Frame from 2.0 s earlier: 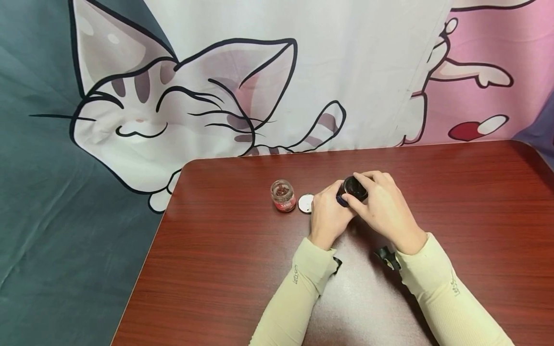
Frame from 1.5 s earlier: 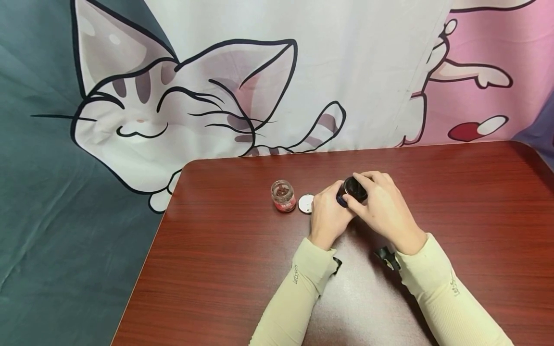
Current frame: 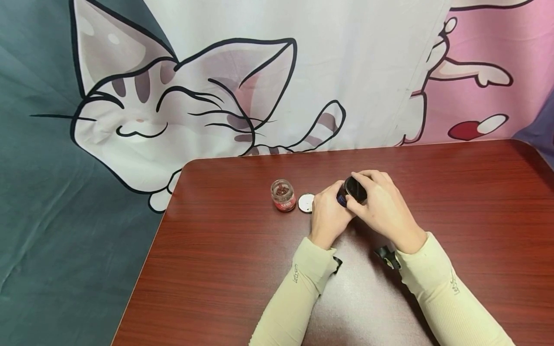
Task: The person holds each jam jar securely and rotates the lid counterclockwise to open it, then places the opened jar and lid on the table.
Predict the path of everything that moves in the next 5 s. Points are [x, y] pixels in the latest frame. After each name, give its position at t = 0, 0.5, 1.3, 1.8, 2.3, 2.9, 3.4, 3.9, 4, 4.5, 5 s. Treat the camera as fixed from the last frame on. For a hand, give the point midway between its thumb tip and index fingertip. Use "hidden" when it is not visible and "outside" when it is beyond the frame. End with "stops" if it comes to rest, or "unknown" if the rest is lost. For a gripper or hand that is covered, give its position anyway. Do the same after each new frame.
black jar lid with white underside: [357, 187] [357, 188] [357, 187] [358, 187] [359, 186] [361, 187] [363, 186] [364, 185] [364, 185] [366, 184] [369, 182]
right hand: [352, 185] [353, 186] [354, 185] [354, 185] [353, 184] [353, 184] [356, 184] [357, 183] [358, 183] [360, 181] [363, 178]

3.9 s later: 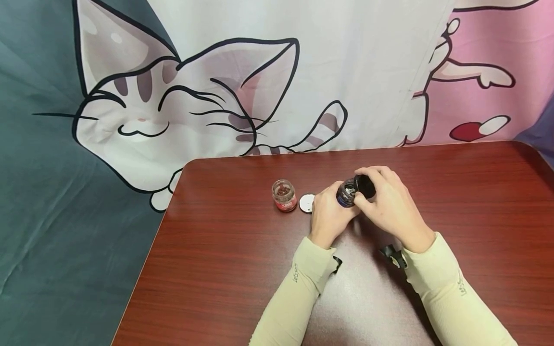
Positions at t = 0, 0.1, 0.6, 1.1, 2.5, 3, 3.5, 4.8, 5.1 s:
black jar lid with white underside: [365, 185] [366, 185] [368, 184] [371, 182] [374, 182] stops
right hand: [359, 183] [360, 183] [362, 181] [365, 179] [370, 178] [371, 179] stops

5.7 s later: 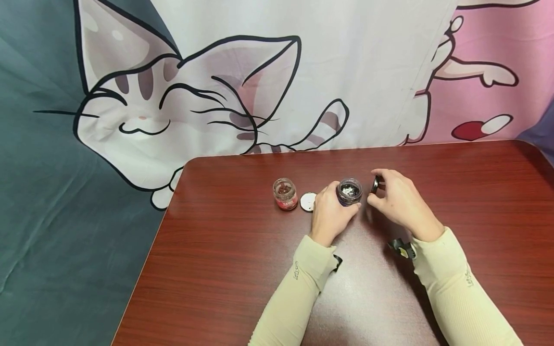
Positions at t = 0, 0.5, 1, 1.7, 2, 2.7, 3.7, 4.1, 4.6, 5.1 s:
black jar lid with white underside: [377, 185] [375, 187] [372, 191] [369, 195] [368, 196] [368, 199] stops
right hand: [373, 183] [373, 185] [372, 187] [371, 191] [369, 192] [369, 197] stops

